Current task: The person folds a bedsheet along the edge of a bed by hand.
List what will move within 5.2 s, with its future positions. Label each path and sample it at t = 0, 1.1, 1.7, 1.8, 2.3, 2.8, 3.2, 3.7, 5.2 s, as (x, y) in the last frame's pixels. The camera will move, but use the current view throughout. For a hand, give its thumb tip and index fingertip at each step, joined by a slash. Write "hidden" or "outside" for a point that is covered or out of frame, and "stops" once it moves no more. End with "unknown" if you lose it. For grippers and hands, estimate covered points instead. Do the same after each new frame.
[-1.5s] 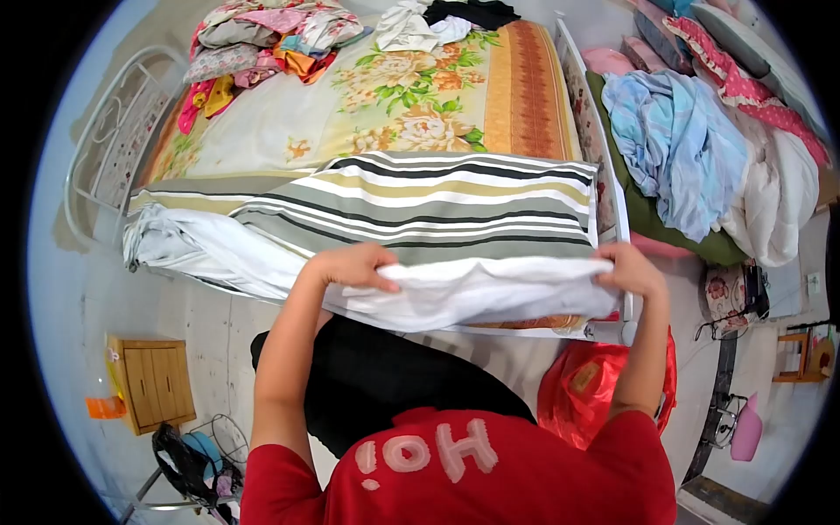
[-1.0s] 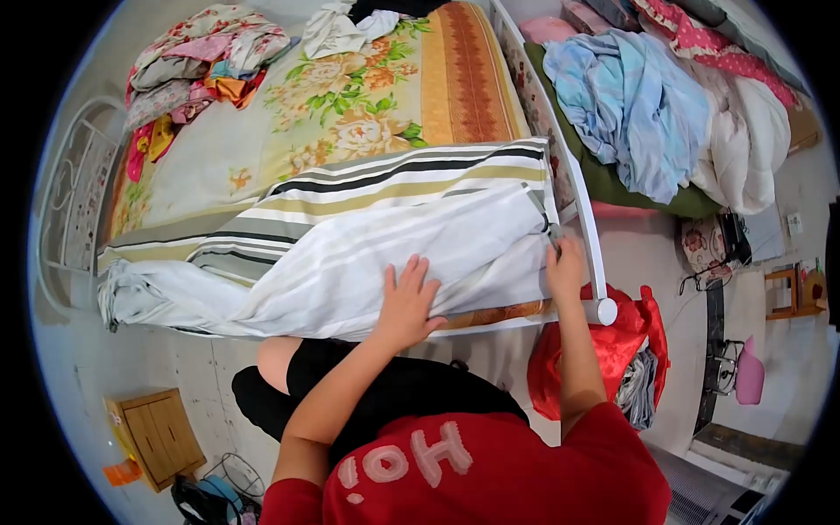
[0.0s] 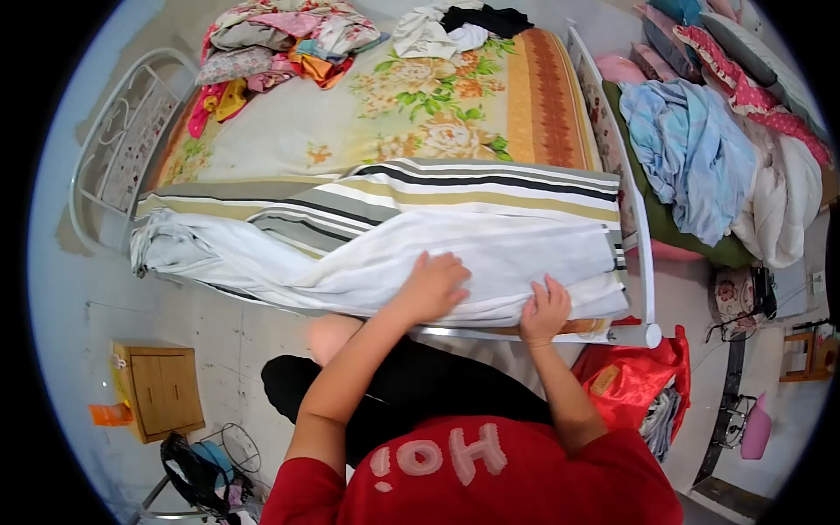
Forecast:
striped bedsheet with white underside: (361, 244) (309, 264) (239, 261) (223, 261) (188, 260) (202, 258) (217, 248) (185, 255) (214, 231)
left hand: (461, 297)/(464, 279) (276, 310)/(275, 295) (213, 257)/(218, 250) (210, 253)/(206, 239) (163, 230)/(158, 224) (182, 266)/(183, 255) (194, 288)/(196, 260) (160, 270)/(161, 258) (190, 193)/(190, 183)
right hand: (531, 300)/(537, 283) (491, 284)/(495, 277) (253, 250)/(260, 243) (235, 256)/(238, 254) (233, 262)/(224, 248) (236, 292)/(234, 262) (265, 274)/(259, 258) (235, 272)/(228, 251) (251, 208)/(251, 187)

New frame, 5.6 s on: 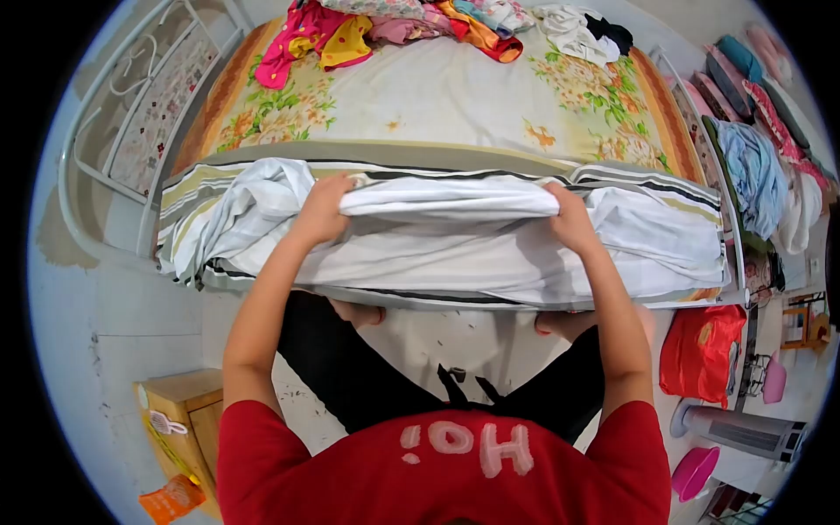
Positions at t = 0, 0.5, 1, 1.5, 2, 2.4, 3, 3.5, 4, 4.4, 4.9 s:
striped bedsheet with white underside: (446, 226) (437, 232) (431, 229) (420, 198) (417, 209) (387, 221) (391, 222) (383, 222) (365, 236) (377, 225) (399, 220)
left hand: (351, 209)/(354, 189) (335, 256)/(351, 238) (334, 285)/(339, 261) (313, 114)/(321, 103) (365, 190)/(359, 167) (347, 268)/(345, 264) (334, 234)/(328, 219) (282, 226)/(281, 226) (259, 236)/(256, 231) (307, 233)/(302, 227) (294, 194)/(321, 201)
right hand: (545, 208)/(539, 192) (535, 242)/(526, 233) (529, 251)/(523, 241) (546, 155)/(544, 137) (479, 244)/(482, 216) (433, 236)/(436, 233) (421, 250)/(422, 247) (414, 257)/(415, 253) (402, 267)/(403, 266) (425, 223)/(430, 203) (461, 252)/(456, 221)

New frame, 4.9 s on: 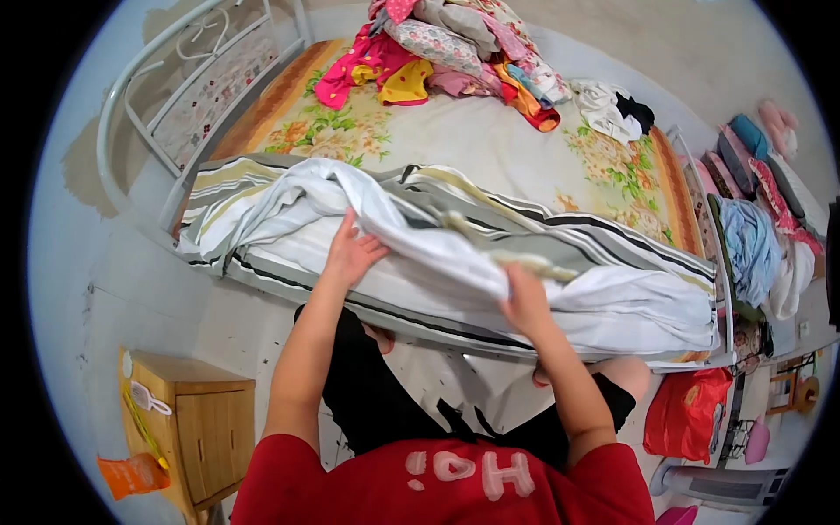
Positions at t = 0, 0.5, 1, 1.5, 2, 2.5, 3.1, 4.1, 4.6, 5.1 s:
striped bedsheet with white underside: (446, 256) (453, 277) (448, 277) (435, 260) (430, 262) (420, 268) (425, 273) (431, 274) (458, 273) (508, 280)
left hand: (352, 211)/(370, 224) (302, 268)/(324, 250) (307, 196)/(321, 189) (369, 264)/(366, 254) (356, 263)/(361, 254) (337, 263)/(343, 255) (329, 251)/(331, 247) (344, 291)/(345, 287) (399, 345)/(402, 339) (470, 332)/(473, 328)
right hand: (497, 292)/(499, 264) (526, 358)/(517, 339) (565, 266)/(557, 247) (468, 291)/(470, 276) (433, 280)/(436, 270) (437, 286)/(438, 278) (447, 284)/(447, 275) (424, 315)/(422, 312) (478, 346)/(480, 340) (545, 352)/(545, 351)

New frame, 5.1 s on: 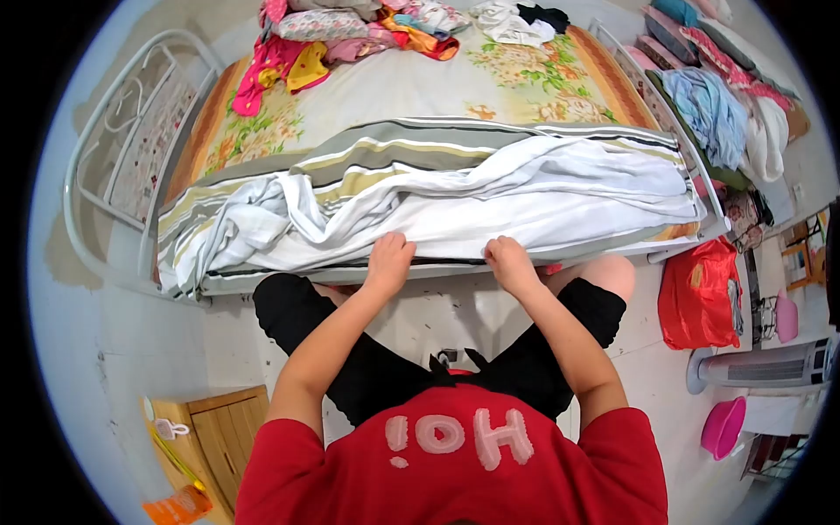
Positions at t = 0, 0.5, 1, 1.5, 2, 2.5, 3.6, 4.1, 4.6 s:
striped bedsheet with white underside: (427, 194) (432, 190) (419, 193) (446, 189) (437, 192) (432, 189) (364, 212) (339, 205) (338, 210)
left hand: (410, 257)/(409, 251) (402, 220)/(398, 219) (410, 217)/(403, 205) (408, 229)/(398, 224) (408, 259)/(408, 239) (388, 244)/(386, 243) (342, 231)/(331, 223) (258, 263)/(258, 257) (199, 289)/(209, 289)
right hand: (492, 255)/(492, 253) (481, 255)/(483, 242) (453, 254)/(454, 247) (521, 219)/(520, 214) (528, 246)/(525, 244) (549, 225)/(548, 224) (364, 230)/(357, 216) (287, 201)/(308, 174) (304, 223)/(308, 204)

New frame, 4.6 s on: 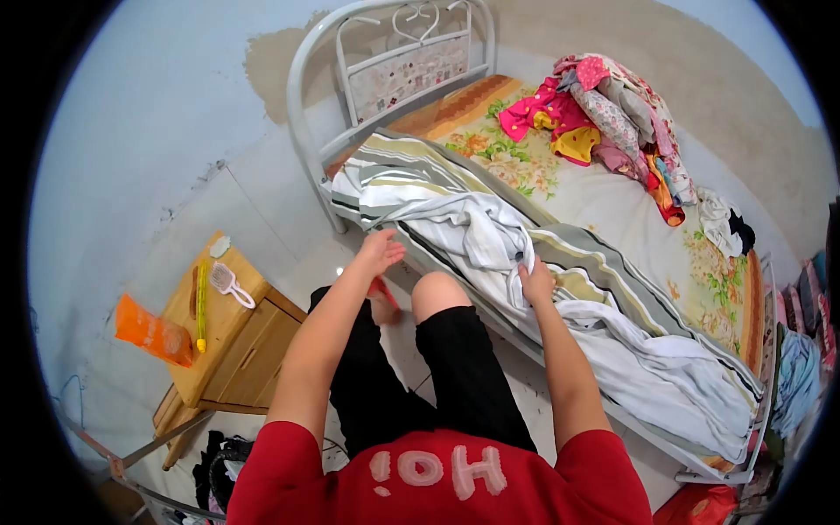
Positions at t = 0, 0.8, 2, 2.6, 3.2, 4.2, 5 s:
striped bedsheet with white underside: (551, 282) (485, 222) (446, 213) (450, 196) (456, 185) (406, 167) (444, 202)
left hand: (394, 229)/(394, 236) (339, 169)/(342, 172) (345, 181)/(339, 181) (369, 144)/(366, 135) (360, 168)/(357, 170) (289, 170)/(292, 180) (357, 181)/(348, 175)
right hand: (520, 268)/(531, 257) (478, 212)/(497, 182) (442, 153)/(451, 149) (461, 142)/(469, 137) (380, 166)/(387, 161) (349, 150)/(348, 148) (426, 217)/(432, 209)

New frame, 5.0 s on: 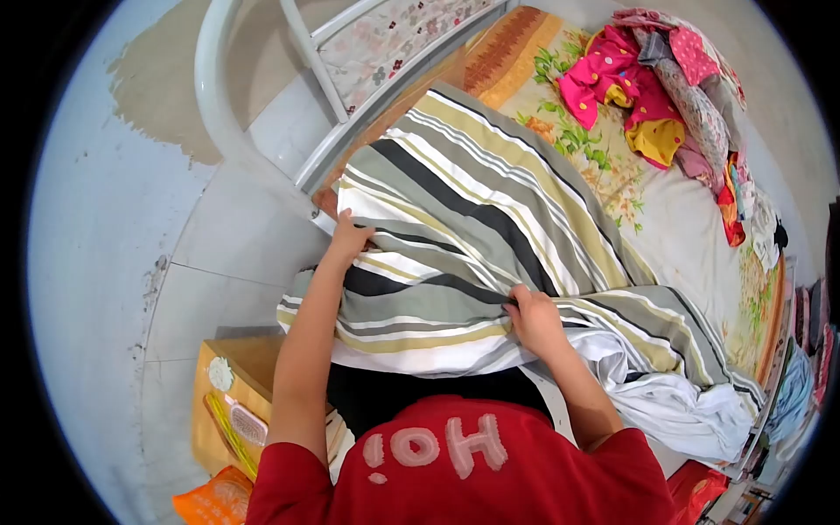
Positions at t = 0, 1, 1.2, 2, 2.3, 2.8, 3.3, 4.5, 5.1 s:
striped bedsheet with white underside: (525, 276) (563, 281) (555, 272) (525, 268) (516, 285) (553, 241) (557, 218) (511, 200) (501, 190)
left hand: (372, 228)/(352, 210) (367, 199)/(350, 184) (361, 199)/(347, 190) (349, 248)/(324, 239) (339, 309)/(323, 277) (392, 70)/(379, 59) (393, 177)/(374, 153) (358, 184)/(357, 169) (353, 177)/(350, 183)
right hand: (508, 312)/(515, 300) (605, 181)/(617, 190) (592, 184)/(604, 180) (448, 347)/(433, 296) (432, 339)/(424, 322) (562, 65)/(563, 58) (469, 141)/(466, 132) (465, 114)/(453, 101) (467, 104)/(467, 101)

